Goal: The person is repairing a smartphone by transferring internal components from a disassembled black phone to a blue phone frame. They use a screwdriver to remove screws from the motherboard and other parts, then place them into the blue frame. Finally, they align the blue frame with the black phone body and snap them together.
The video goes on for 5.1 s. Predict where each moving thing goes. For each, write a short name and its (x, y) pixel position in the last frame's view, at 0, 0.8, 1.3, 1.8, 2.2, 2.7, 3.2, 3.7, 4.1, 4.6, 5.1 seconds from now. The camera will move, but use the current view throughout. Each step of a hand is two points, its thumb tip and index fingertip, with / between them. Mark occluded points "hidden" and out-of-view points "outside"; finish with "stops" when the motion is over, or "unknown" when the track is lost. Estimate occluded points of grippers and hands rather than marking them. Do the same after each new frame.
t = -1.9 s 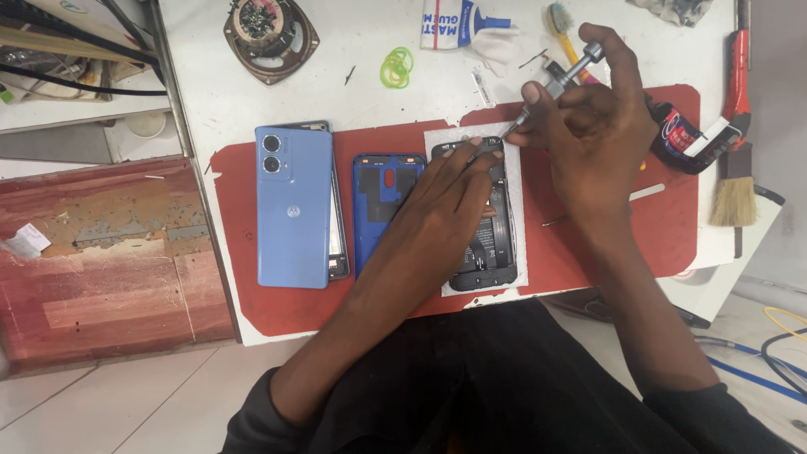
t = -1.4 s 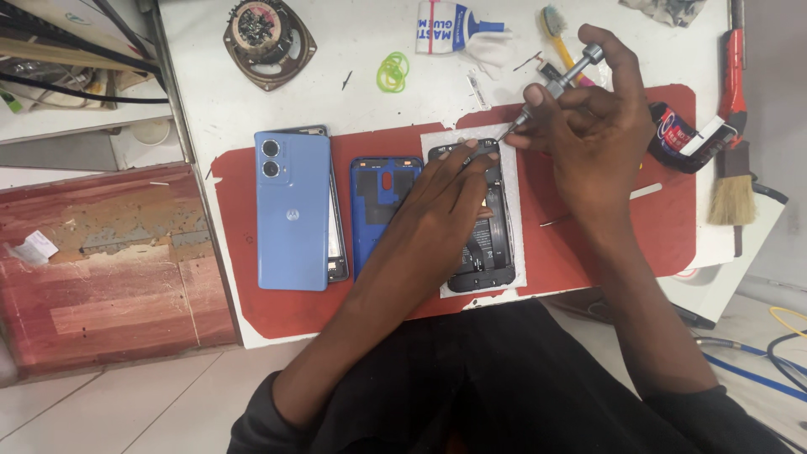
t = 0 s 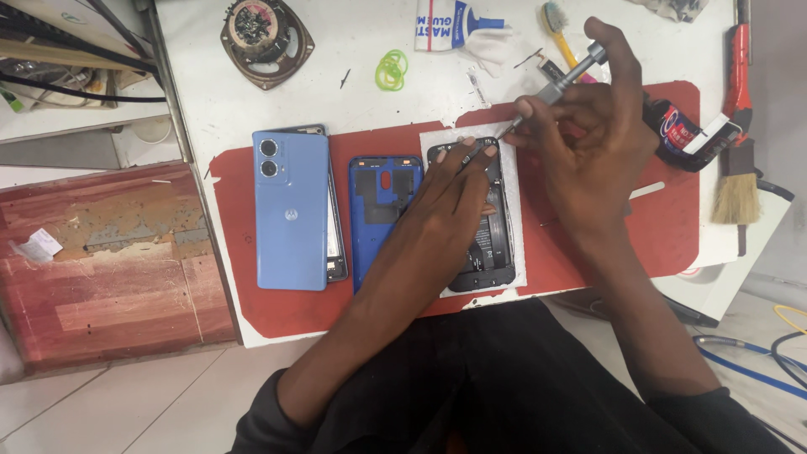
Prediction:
silver precision screwdriver: (551, 93) (510, 132) (552, 109) (530, 157) (524, 155) (545, 110) (514, 121) (477, 141) (482, 140) (481, 129) (531, 105)
left hand: (463, 203)/(483, 179) (475, 197)/(472, 170) (456, 191)/(458, 180) (456, 191)/(455, 177) (463, 192)/(458, 176) (452, 186)/(434, 146) (442, 181)/(436, 160) (422, 205)/(447, 175) (429, 218)/(453, 178) (421, 223)/(446, 173) (422, 211)/(444, 166)
right hand: (525, 100)/(592, 31) (526, 147)/(520, 103) (523, 123)/(601, 53) (513, 171)/(600, 109) (508, 169)/(590, 108) (515, 127)/(604, 63) (496, 135)/(556, 74) (512, 151)/(489, 108) (496, 145)/(488, 102) (473, 150)/(491, 84) (512, 130)/(556, 55)

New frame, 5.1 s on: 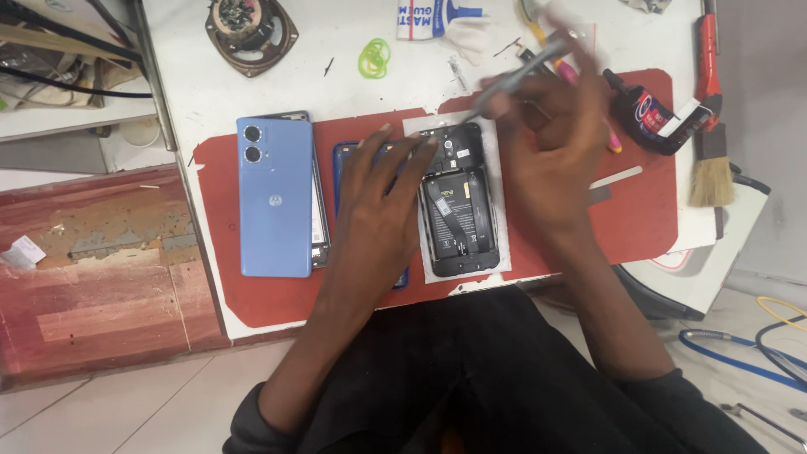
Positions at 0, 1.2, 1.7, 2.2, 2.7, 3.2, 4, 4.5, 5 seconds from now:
silver precision screwdriver: (511, 79) (544, 208) (542, 212) (539, 241) (547, 268) (548, 270) (546, 277) (541, 275) (558, 272)
metal tweezers: (603, 182) (604, 161) (591, 175) stops
left hand: (409, 192)/(429, 146) (479, 232)/(492, 177) (477, 234)/(487, 185) (472, 232)/(484, 185) (471, 233)/(483, 185) (480, 259)/(485, 185) (479, 280)/(483, 205) (445, 316)/(460, 270) (454, 321)/(457, 278)
right hand: (493, 105)/(532, 31) (498, 201)/(500, 194) (496, 203)/(496, 201) (500, 229)/(496, 222) (499, 246)/(501, 246) (498, 245)/(499, 246) (491, 269)/(497, 263) (491, 269)/(496, 256) (519, 253)/(498, 226)

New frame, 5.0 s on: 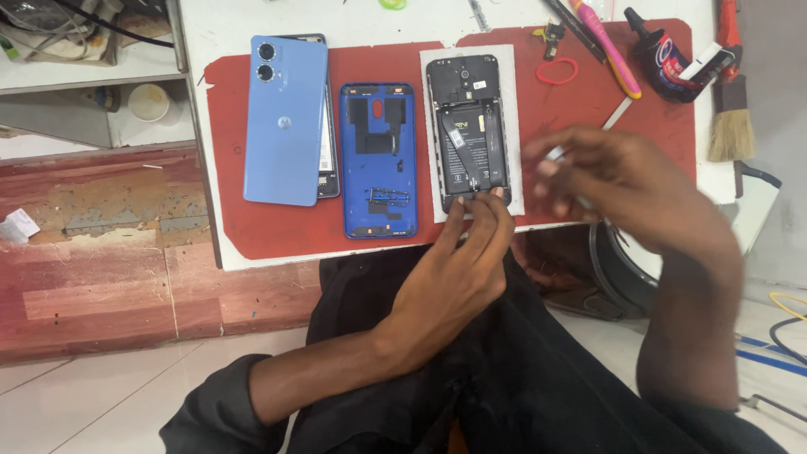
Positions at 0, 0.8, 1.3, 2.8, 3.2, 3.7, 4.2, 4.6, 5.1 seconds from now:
silver precision screwdriver: (583, 195) (427, 108) (398, 120) (391, 110) (377, 121) (382, 105) (365, 126) (348, 135) (376, 116)
left hand: (472, 253)/(477, 204) (477, 260)/(478, 226) (473, 260)/(473, 238) (475, 257)/(484, 234) (474, 258)/(477, 244) (474, 254)/(481, 237) (473, 257)/(484, 233) (474, 255)/(479, 238) (471, 252)/(485, 223)
right hand: (543, 175)/(519, 154) (425, 119)/(426, 36) (397, 133)/(388, 55) (388, 126)/(390, 32) (379, 137)/(367, 48) (381, 124)/(377, 31) (364, 136)/(355, 52) (351, 147)/(330, 73) (379, 133)/(372, 59)

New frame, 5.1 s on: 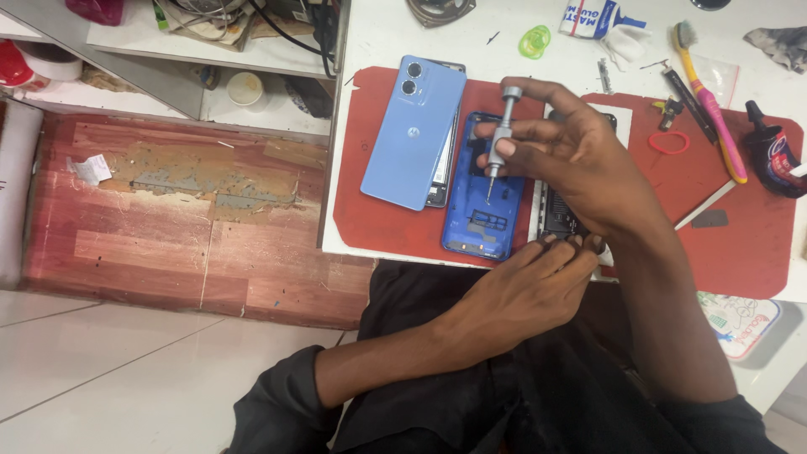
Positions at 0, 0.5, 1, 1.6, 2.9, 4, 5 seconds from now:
silver precision screwdriver: (501, 139) (520, 131) (503, 136) (525, 129) (658, 196) (662, 202) (661, 206)
left hand: (555, 282)/(575, 258) (559, 280)/(574, 258) (558, 281)/(565, 271) (564, 279)/(579, 256) (604, 252)/(589, 207) (578, 252)/(591, 223) (573, 262)/(588, 237)
right hand: (504, 153)/(508, 89) (516, 140)/(512, 117) (496, 149)/(498, 122) (519, 139)/(522, 113) (663, 201)/(702, 141) (671, 207)/(703, 146) (660, 210)/(704, 156)

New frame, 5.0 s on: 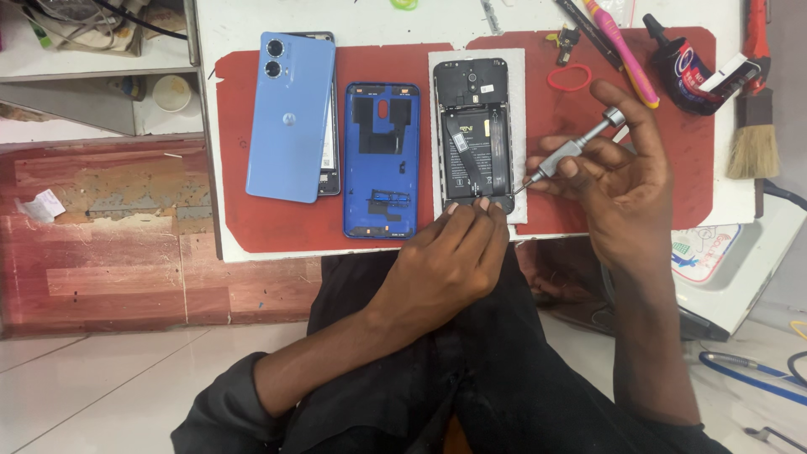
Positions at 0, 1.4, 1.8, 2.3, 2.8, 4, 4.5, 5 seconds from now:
silver precision screwdriver: (566, 153) (559, 149) (561, 157) (539, 188) (539, 188) (534, 176) (533, 177) (516, 194)
left hand: (482, 230)/(489, 202) (480, 229)/(492, 205) (481, 229)/(490, 205) (478, 229)/(485, 205) (480, 232)/(485, 206) (479, 236)/(490, 204) (480, 235)/(492, 206) (475, 233)/(483, 218)
right hand: (562, 157)/(603, 89) (550, 158)/(591, 84) (557, 169)/(590, 108) (529, 197)/(550, 150) (552, 195)/(547, 159) (557, 179)/(543, 133) (572, 166)/(554, 133) (525, 187)/(512, 167)

